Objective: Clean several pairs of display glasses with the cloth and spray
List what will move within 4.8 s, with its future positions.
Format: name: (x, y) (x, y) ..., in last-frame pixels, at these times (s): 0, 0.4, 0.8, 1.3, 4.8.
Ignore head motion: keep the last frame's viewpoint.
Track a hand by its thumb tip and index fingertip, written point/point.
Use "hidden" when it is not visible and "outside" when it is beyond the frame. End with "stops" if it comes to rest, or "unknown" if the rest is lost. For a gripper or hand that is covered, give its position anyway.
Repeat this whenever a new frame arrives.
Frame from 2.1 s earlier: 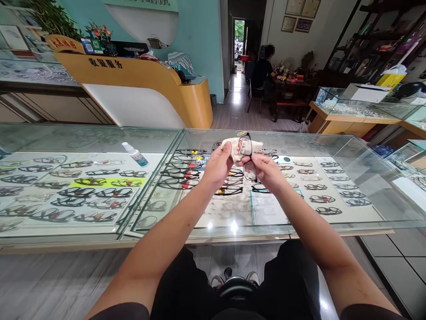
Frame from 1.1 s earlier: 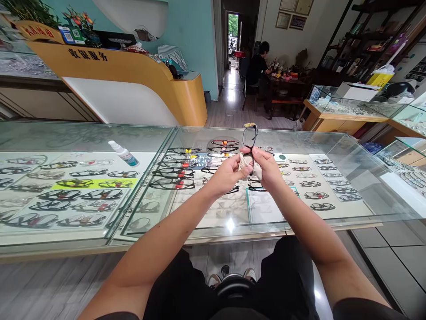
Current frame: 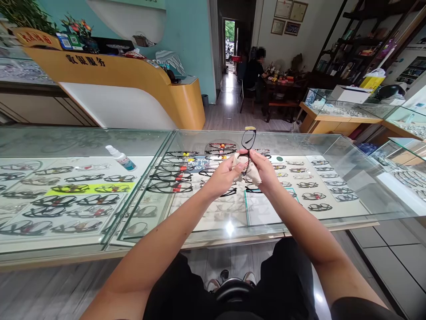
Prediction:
dark-framed glasses with yellow tag: (248, 151) (245, 152) (262, 140) (246, 151) (239, 164)
beige cleaning cloth: (248, 169) (240, 173) (229, 154) hidden (231, 159)
left hand: (248, 163)/(249, 161) (241, 155)/(241, 169) (218, 138)/(224, 152) unknown
right hand: (248, 150)/(239, 153) (244, 154)/(237, 159) (261, 144)/(252, 145) (242, 167)/(231, 163) (241, 157)/(241, 165)

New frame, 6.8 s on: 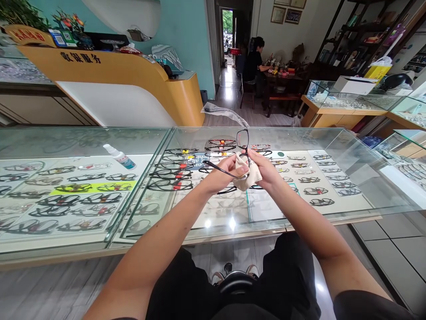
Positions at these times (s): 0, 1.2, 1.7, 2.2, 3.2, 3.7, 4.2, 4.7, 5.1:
dark-framed glasses with yellow tag: (241, 153) (243, 151) (247, 150) (278, 130) (263, 142) (263, 143) (262, 143) (256, 137) (247, 139)
beige cleaning cloth: (246, 173) (244, 171) (244, 166) (251, 189) (256, 215) stops
left hand: (252, 169)/(250, 161) (245, 157)/(243, 163) (245, 155)/(238, 168) (257, 180)/(253, 188) (255, 172)/(258, 164) (250, 168)/(252, 167) (250, 167)/(252, 165) (231, 149)/(232, 149) (229, 151)/(223, 140)
right hand: (245, 149)/(243, 154) (246, 151)/(245, 152) (247, 150)/(247, 152) (278, 130)/(277, 132) (262, 142)/(264, 147) (262, 141)/(265, 149) (263, 140)/(263, 150) (280, 138)/(281, 119) (273, 142)/(262, 133)

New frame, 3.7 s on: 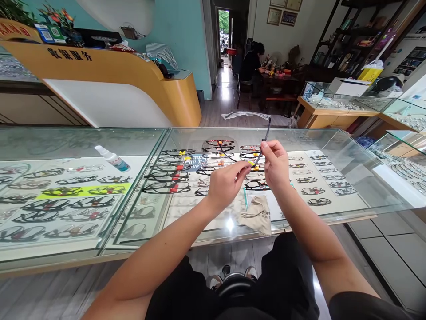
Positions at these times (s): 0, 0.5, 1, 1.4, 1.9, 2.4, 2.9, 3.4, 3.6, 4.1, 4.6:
dark-framed glasses with yellow tag: (262, 144) (261, 144) (256, 138) (247, 141) (247, 89) (244, 47) (235, 57) (237, 59) (235, 56) (230, 49) (227, 52)
left hand: (249, 169)/(251, 168) (249, 169)/(251, 166) (230, 150)/(231, 151) (228, 152)/(222, 141) (224, 107)/(199, 68) (214, 66)/(181, 29) (189, 71)/(178, 38) (217, 75)/(183, 41) (216, 71)/(183, 43) (216, 71)/(174, 33) (217, 74)/(172, 30)
right hand: (262, 143)/(264, 150) (262, 141)/(262, 151) (279, 139)/(281, 120) (272, 143)/(261, 134) (290, 96)/(271, 91) (296, 64)/(275, 57) (279, 70)/(261, 74) (278, 77)/(263, 69) (279, 75)/(272, 48) (259, 76)/(278, 42) (257, 75)/(269, 52)

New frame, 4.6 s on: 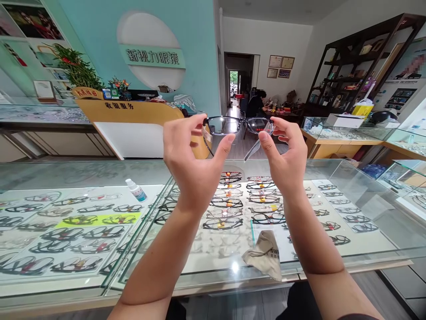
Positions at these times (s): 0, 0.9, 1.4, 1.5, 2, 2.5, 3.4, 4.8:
left hand: (234, 137)/(208, 117) (231, 137)/(204, 112) (231, 139)/(205, 113) (231, 138)/(205, 112) (229, 134)/(204, 105) (228, 135)/(204, 106) (230, 139)/(210, 113) (233, 141)/(201, 118)
right hand: (260, 135)/(268, 119) (262, 136)/(270, 109) (259, 138)/(267, 112) (260, 137)/(269, 112) (260, 137)/(272, 110) (259, 137)/(271, 111) (261, 136)/(269, 118) (255, 139)/(266, 116)

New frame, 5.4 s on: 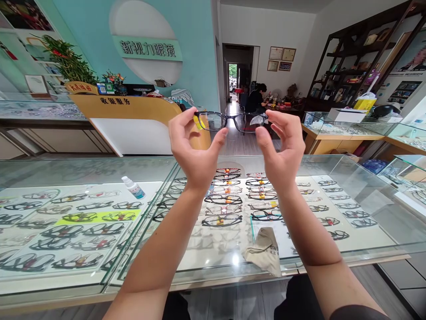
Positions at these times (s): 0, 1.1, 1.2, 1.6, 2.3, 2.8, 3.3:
dark-framed glasses with yellow tag: (231, 120) (238, 127) (238, 127) (246, 136) (250, 141) (248, 146) (242, 144)
left hand: (227, 132)/(197, 109) (233, 137)/(209, 106) (232, 138)/(211, 107) (241, 150)/(221, 116) (227, 132)/(222, 129) (217, 139)/(224, 132) (243, 154)/(243, 133)
right hand: (259, 130)/(263, 113) (276, 126)/(265, 117) (278, 127)/(265, 119) (267, 129)/(260, 128) (250, 149)/(253, 154) stops

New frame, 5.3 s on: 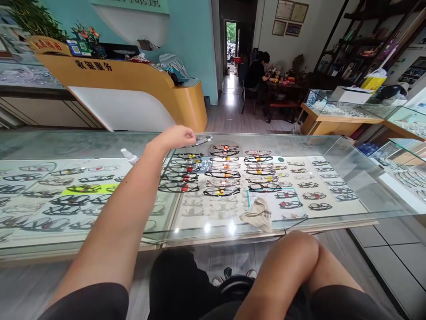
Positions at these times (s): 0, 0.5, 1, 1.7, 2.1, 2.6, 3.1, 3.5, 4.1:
dark-framed glasses with yellow tag: (198, 140) (192, 152) stops
beige cleaning cloth: (258, 214) (258, 214) (258, 214) (304, 191) (308, 189) (320, 193) stops
black-framed glasses: (264, 188) (264, 188) (264, 188) (264, 188) (264, 188) (264, 184) (268, 188) (264, 263) (266, 216)
shallow white drawer with wooden front: hidden hidden hidden (223, 243) (222, 243) (230, 275) stops
left hand: (194, 145)/(192, 144) (191, 149)/(189, 148) (215, 191)/(213, 187) (223, 236)/(221, 240) (224, 246)/(221, 250) outside (198, 261)/(192, 245) (197, 261)/(192, 247) (196, 260)/(190, 249)

